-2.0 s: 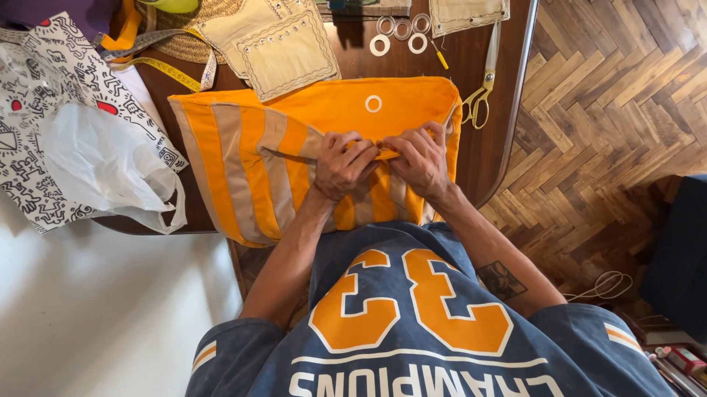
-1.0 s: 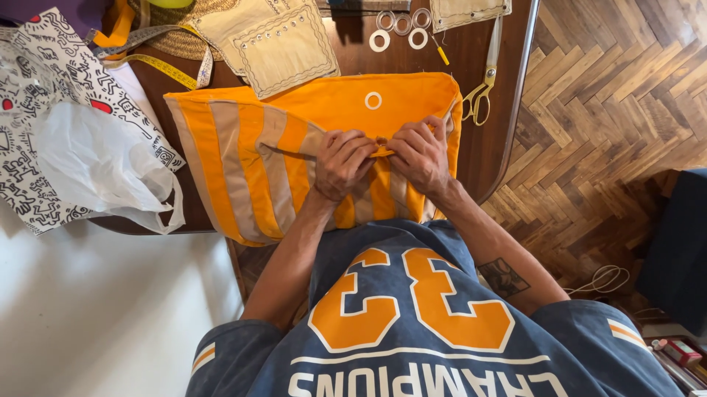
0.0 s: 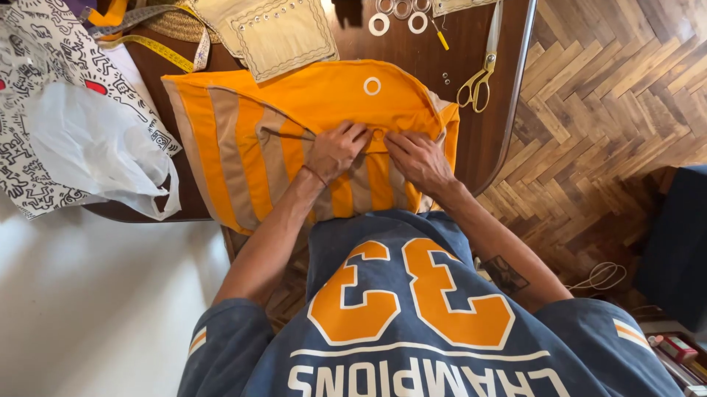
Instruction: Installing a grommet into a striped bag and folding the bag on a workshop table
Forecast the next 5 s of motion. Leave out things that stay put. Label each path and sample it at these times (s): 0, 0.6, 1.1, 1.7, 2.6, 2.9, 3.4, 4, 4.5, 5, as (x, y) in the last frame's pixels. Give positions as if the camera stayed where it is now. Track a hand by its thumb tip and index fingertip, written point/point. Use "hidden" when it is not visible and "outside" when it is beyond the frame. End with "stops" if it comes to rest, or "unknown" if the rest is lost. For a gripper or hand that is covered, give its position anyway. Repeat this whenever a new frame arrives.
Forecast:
white grommet ring: (372, 86) (372, 86) (372, 86) (372, 86) (381, 111) (383, 138) (381, 133) hidden hidden hidden
right hand: (390, 153)/(385, 144) (394, 153)/(387, 146) (392, 154)/(387, 148) (393, 156)/(387, 148) (381, 119)/(378, 108) (382, 138)/(384, 130) (381, 140)/(381, 129) (391, 134)/(388, 135) (395, 134)/(395, 135) (389, 137)/(395, 135)

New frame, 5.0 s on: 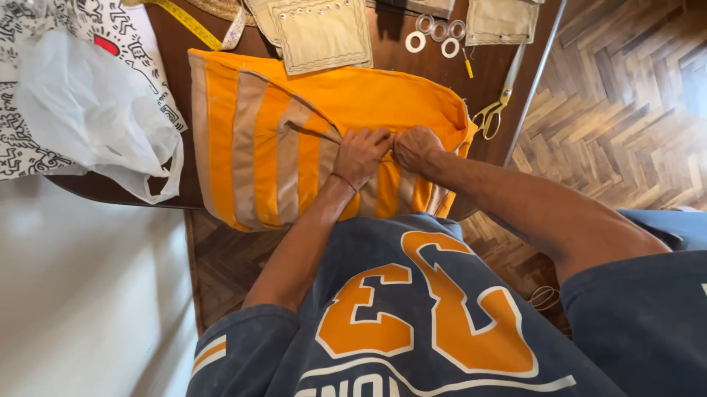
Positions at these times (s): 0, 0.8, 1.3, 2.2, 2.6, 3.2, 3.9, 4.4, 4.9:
left hand: (387, 145)/(391, 142) (395, 144)/(394, 140) (398, 144)/(391, 145) (392, 142)/(396, 140) (386, 142)/(397, 140) (396, 144)/(395, 140) (402, 150)/(397, 150) (394, 146)/(392, 145) (388, 138)/(393, 136)
right hand: (397, 147)/(401, 147) (396, 141)/(408, 144) (403, 138)/(411, 146) (404, 135)/(411, 144) (404, 175)/(402, 150) (405, 157)/(412, 136) (395, 149)/(405, 140) (396, 146)/(405, 139) (400, 146)/(403, 137)

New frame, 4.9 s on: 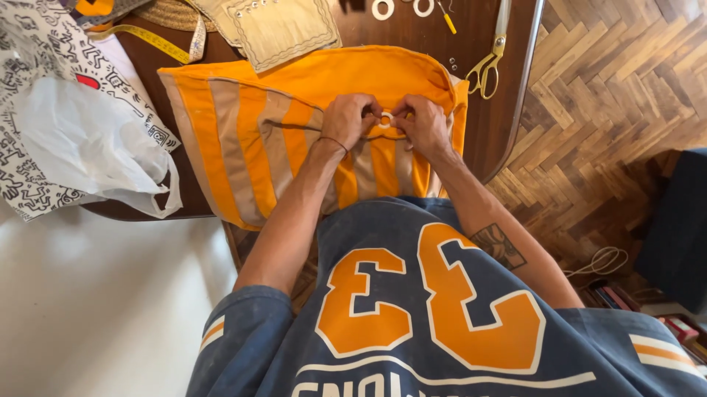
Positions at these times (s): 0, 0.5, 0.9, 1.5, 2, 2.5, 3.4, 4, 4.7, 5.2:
orange and beige striped bag: (313, 132) (313, 133) (314, 132) (320, 131) (319, 131) (323, 136) (324, 140) (321, 145) (318, 147) (317, 139)
left hand: (378, 118)/(382, 114) (375, 115)/(382, 115) (376, 114)/(380, 115) (374, 112)/(381, 112) (373, 109)/(383, 108) (381, 110)/(375, 109) (387, 117)/(384, 128) (377, 122)/(380, 135) (387, 120)/(380, 137) (386, 118)/(387, 119)
right hand: (390, 123)/(390, 114) (397, 123)/(396, 113) (398, 121)/(395, 112) (401, 118)/(397, 111) (401, 117)/(397, 109) (394, 126)/(395, 119) (396, 108)/(393, 105) (397, 119)/(399, 99) (399, 122)/(383, 100) (395, 120)/(395, 92)

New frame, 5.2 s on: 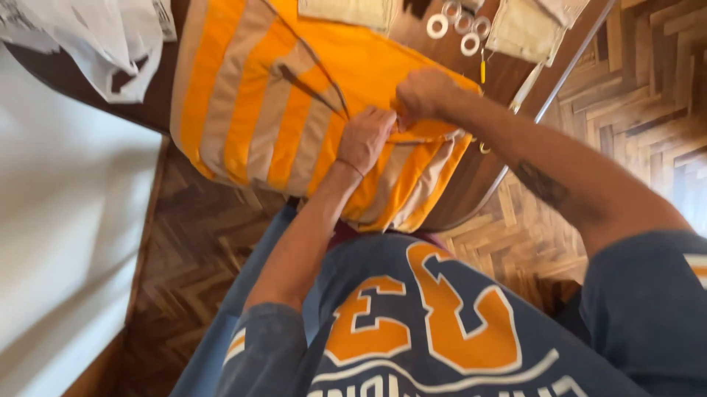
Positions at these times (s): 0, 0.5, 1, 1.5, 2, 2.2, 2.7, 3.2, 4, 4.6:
orange and beige striped bag: (317, 114) (318, 116) (309, 114) (308, 113) (316, 106) (317, 104) stops
left hand: (390, 127)/(391, 127) (395, 134)/(389, 130) (395, 130)/(383, 132) (387, 122)/(380, 129) (396, 132)/(381, 129) (397, 137)/(393, 117) (394, 127)/(393, 124) (389, 141)/(391, 123) (375, 138)/(392, 122) (374, 134)/(389, 123)
right hand: (399, 132)/(408, 109) (403, 128)/(407, 130) (383, 107)/(391, 105) (402, 124)/(388, 107) (404, 134)/(411, 110) (397, 133)/(403, 114) (402, 131)/(399, 134) (399, 144)/(395, 130) (398, 151)/(390, 129) (404, 150)/(395, 126)

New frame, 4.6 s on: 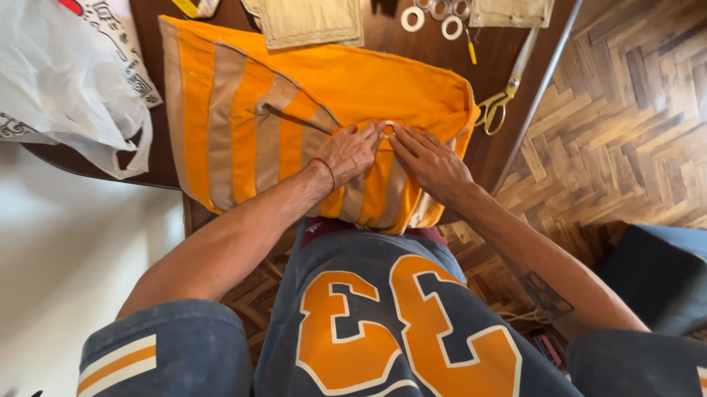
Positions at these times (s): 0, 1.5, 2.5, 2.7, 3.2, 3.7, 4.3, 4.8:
orange and beige striped bag: (312, 130) (315, 133) (316, 131) (317, 130) (317, 133) (321, 136) stops
white grommet ring: (388, 129) (392, 130) (390, 129) (390, 128) (388, 128) (389, 133) (436, 48) (429, 43)
left hand: (370, 148)/(383, 132) (383, 159)/(389, 134) (387, 132)/(386, 120) (384, 135)/(386, 119) (381, 131)/(385, 113) (389, 135)/(384, 125) (381, 140)/(384, 140) (342, 115)/(330, 107)
right hand: (403, 160)/(388, 139) (398, 167)/(389, 140) (398, 127)/(407, 119) (399, 127)/(412, 109) (394, 129)/(410, 106) (385, 144)/(392, 127) (436, 42)/(443, 43) (465, 85)/(474, 53)

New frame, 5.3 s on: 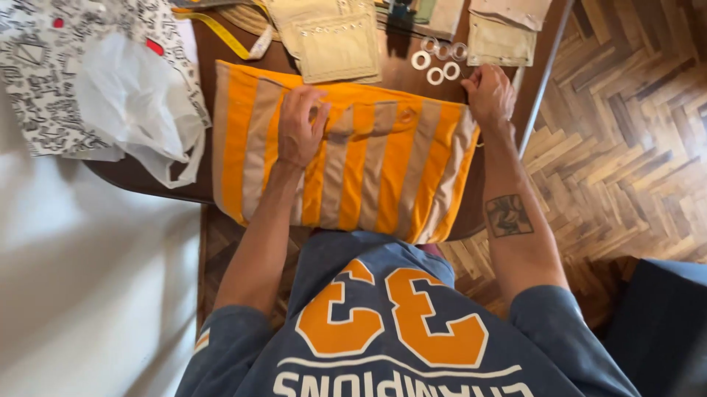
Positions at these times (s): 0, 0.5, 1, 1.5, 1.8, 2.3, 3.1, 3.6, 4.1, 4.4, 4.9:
orange and beige striped bag: (342, 154) (344, 165) (355, 170) (342, 165) (345, 166) stops
left hand: (326, 103)/(324, 94) (313, 160)/(282, 120) (309, 135)/(299, 117) (287, 111)/(284, 106) (299, 133)/(298, 117) (300, 133)/(303, 122) (293, 135)/(278, 111) (294, 134)/(293, 121) (293, 136)/(302, 117) stops
right hand: (463, 80)/(473, 83) (423, 161)/(422, 164) (421, 162)/(424, 167) (355, 135)/(355, 136) (324, 139)/(324, 134) (302, 147)/(309, 159) (297, 139)/(294, 166) (291, 138)/(292, 168) (293, 148)/(297, 165) (296, 146)/(305, 166) (299, 161)/(302, 163)

